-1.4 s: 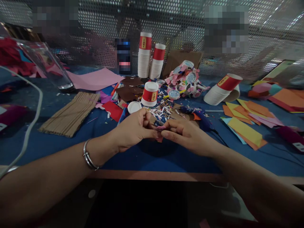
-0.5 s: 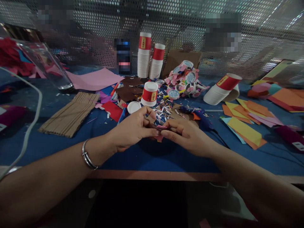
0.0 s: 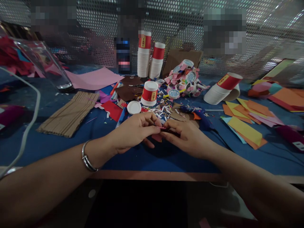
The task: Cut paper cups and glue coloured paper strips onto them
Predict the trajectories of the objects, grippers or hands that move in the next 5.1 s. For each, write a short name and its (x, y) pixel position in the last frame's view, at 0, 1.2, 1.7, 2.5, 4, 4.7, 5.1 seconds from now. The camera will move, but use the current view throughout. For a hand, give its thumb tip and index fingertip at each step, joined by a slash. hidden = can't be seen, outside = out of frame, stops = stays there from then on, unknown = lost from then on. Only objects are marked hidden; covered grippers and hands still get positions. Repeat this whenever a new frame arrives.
small metal scissors: (170, 131) (171, 130) (171, 131) (171, 131) (176, 125) (172, 125) (175, 123)
left hand: (163, 130)/(161, 128) (159, 124)/(156, 123) (160, 128)/(157, 126) (159, 127)/(157, 126) (141, 128)/(143, 128) (148, 121)/(149, 104) (160, 129)/(154, 110)
right hand: (160, 133)/(165, 136) (161, 130)/(164, 134) (162, 132)/(168, 137) (163, 132)/(169, 137) (165, 125)/(171, 127) (160, 128)/(164, 126) (160, 127)/(166, 129)

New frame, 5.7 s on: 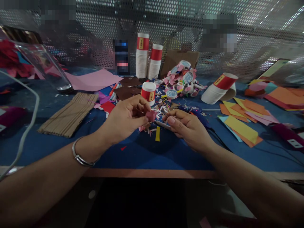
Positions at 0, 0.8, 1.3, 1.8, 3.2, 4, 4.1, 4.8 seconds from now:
small pink paper piece: (151, 116) (155, 118) (155, 118) (156, 119) (157, 120) (157, 123) stops
left hand: (156, 120)/(149, 112) (155, 122)/(156, 116) (154, 123)/(157, 118) (157, 125)/(154, 112) (159, 126)/(144, 114) (161, 129)/(146, 118) (160, 129)/(146, 117) (158, 124)/(161, 125)
right hand: (165, 117)/(165, 123) (159, 124)/(163, 131) (160, 124)/(164, 132) (161, 125)/(166, 133) (160, 127)/(163, 134) (158, 128)/(160, 135) (159, 128)/(160, 134) (158, 128)/(164, 135)

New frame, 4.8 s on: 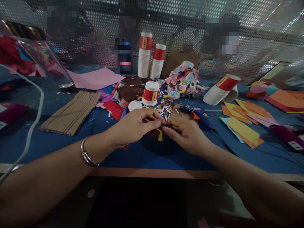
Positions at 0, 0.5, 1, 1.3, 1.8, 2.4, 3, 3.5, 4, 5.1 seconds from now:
small metal scissors: hidden hidden hidden hidden hidden (171, 128) (171, 127) (171, 126) (172, 118) (172, 125)
left hand: (162, 123)/(165, 125) (162, 123)/(165, 124) (161, 124)/(162, 125) (160, 121)/(161, 122) (161, 121)/(161, 123) (161, 121)/(161, 123) (162, 120)/(162, 123) (160, 123)/(162, 121) (159, 119)/(160, 117) (161, 129)/(163, 125)
right hand: (162, 128)/(168, 135) (163, 127)/(168, 133) (162, 130)/(171, 135) (162, 128)/(168, 134) (162, 129)/(170, 134) (161, 128)/(170, 133) (162, 127)/(171, 132) (162, 126)/(171, 132) (167, 121)/(171, 125) (165, 128)/(167, 130)

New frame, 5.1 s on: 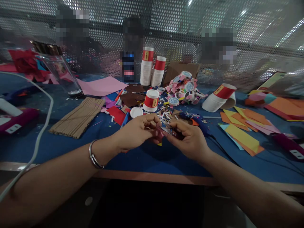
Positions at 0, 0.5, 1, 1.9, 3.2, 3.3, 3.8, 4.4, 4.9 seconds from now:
small pink paper piece: (161, 132) (159, 130) (167, 127) (169, 125) (169, 125) (170, 123) (166, 125) (166, 125) (158, 118)
small metal scissors: (171, 130) (170, 127) (175, 125) (179, 124) (180, 122) (182, 121) (176, 122) (176, 124) (170, 122)
left hand: (160, 134)/(162, 130) (161, 127)/(159, 123) (167, 127)/(162, 125) (174, 128)/(159, 123) (170, 129)/(165, 128) (169, 128)/(164, 125) (169, 123)/(162, 123) (164, 123)/(162, 123) (158, 114)/(155, 116)
right hand: (164, 133)/(166, 135) (163, 130)/(165, 128) (167, 128)/(170, 132) (169, 127)/(173, 131) (172, 126)/(175, 129) (171, 125)/(175, 128) (166, 127)/(169, 130) (165, 129)/(167, 130) (166, 125)/(166, 129)

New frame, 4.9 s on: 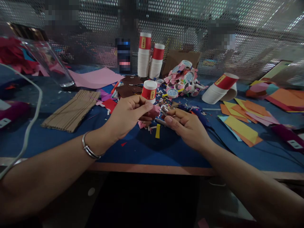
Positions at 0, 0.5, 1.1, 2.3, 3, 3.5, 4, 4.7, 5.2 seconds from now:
small pink paper piece: (155, 110) (154, 110) (153, 110) (161, 116) (155, 107) (152, 99) (151, 103) (158, 109) (156, 109)
small metal scissors: (167, 114) (168, 118) (168, 116) (172, 111) (170, 107) (162, 110) (163, 108) hidden hidden
left hand: (155, 105)/(152, 108) (156, 105)/(152, 109) (152, 105)/(153, 104) (166, 119)/(158, 119) (154, 105)/(149, 109) (153, 98)/(146, 101) (154, 100)/(149, 104) (159, 110)/(153, 113) (159, 111)/(152, 113)
right hand: (163, 117)/(164, 122) (160, 121)/(165, 128) (161, 119)/(164, 128) (161, 117)/(165, 118) (158, 108)/(161, 112) (161, 109)/(157, 125) (161, 108)/(159, 124) (160, 109)/(167, 123) (159, 109)/(164, 124)

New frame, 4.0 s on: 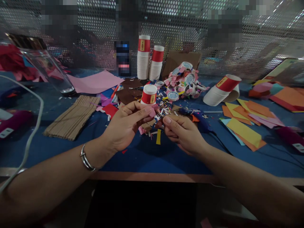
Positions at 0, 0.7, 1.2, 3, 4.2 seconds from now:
small pink paper piece: (151, 112) (158, 118) (157, 117) hidden (128, 107)
small metal scissors: (163, 117) hidden hidden (168, 117) (170, 115)
left hand: (154, 109)/(149, 113) (160, 119)/(153, 121) (160, 119)/(152, 121) unknown
right hand: (162, 117)/(160, 132) (160, 118)/(167, 131) (159, 118)/(165, 131) (164, 119)/(171, 129) (171, 114)/(173, 124)

